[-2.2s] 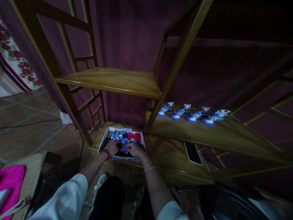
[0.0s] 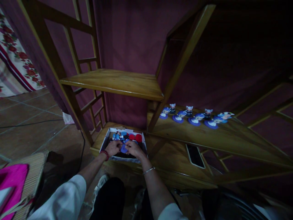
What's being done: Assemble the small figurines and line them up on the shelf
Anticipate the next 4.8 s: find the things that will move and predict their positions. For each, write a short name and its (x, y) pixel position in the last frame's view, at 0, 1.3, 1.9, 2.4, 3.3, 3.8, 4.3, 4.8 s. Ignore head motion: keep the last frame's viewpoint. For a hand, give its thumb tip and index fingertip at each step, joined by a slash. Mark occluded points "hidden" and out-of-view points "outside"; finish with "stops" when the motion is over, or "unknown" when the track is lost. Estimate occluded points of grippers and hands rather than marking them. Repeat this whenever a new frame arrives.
round purple figurine base: (124, 149) (115, 143) (114, 143) hidden hidden hidden hidden hidden
left hand: (121, 146)/(124, 147) (112, 143)/(115, 140) (113, 145)/(115, 141) (114, 148)/(115, 147) (114, 147)/(115, 146) (114, 147)/(114, 148) (115, 146)/(115, 147) (114, 147)/(116, 146)
right hand: (125, 147)/(124, 147) (122, 142)/(119, 139) (119, 143)/(116, 136) (120, 144)/(116, 141) (118, 144)/(115, 142) (119, 143)/(115, 139) unknown

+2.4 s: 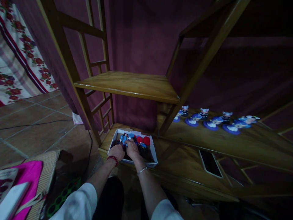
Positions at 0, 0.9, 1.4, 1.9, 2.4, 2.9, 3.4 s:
left hand: (122, 150)/(122, 149) (122, 150)/(122, 148) (122, 150)/(121, 150) (123, 148)/(123, 150) (122, 149)/(123, 148) (123, 146)/(124, 145) (123, 145)/(123, 143)

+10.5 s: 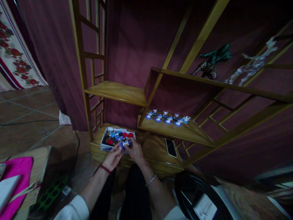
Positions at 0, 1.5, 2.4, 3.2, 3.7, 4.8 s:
right hand: (126, 145)/(126, 141) (125, 146)/(122, 141) (123, 146)/(121, 141) (123, 145)/(124, 142) (123, 145)/(123, 141) (122, 145)/(119, 141)

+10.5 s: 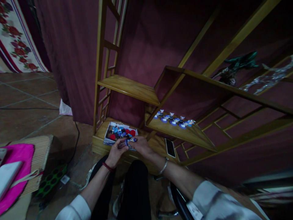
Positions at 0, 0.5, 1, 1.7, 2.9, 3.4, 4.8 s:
round purple figurine base: (126, 143) (128, 144) (127, 144) (126, 142) (126, 149) (128, 148) (134, 143)
left hand: (129, 148)/(126, 140) (131, 150)/(129, 141) (129, 148)/(127, 141) (126, 146)/(126, 140) (123, 148)/(124, 147) (125, 148)/(126, 145) (132, 145)/(132, 140)
right hand: (129, 142)/(130, 142) (131, 144)/(133, 144) (130, 143)/(131, 142) (128, 142)/(127, 139) (127, 147)/(124, 144) (128, 146)/(126, 144) (135, 146)/(134, 137)

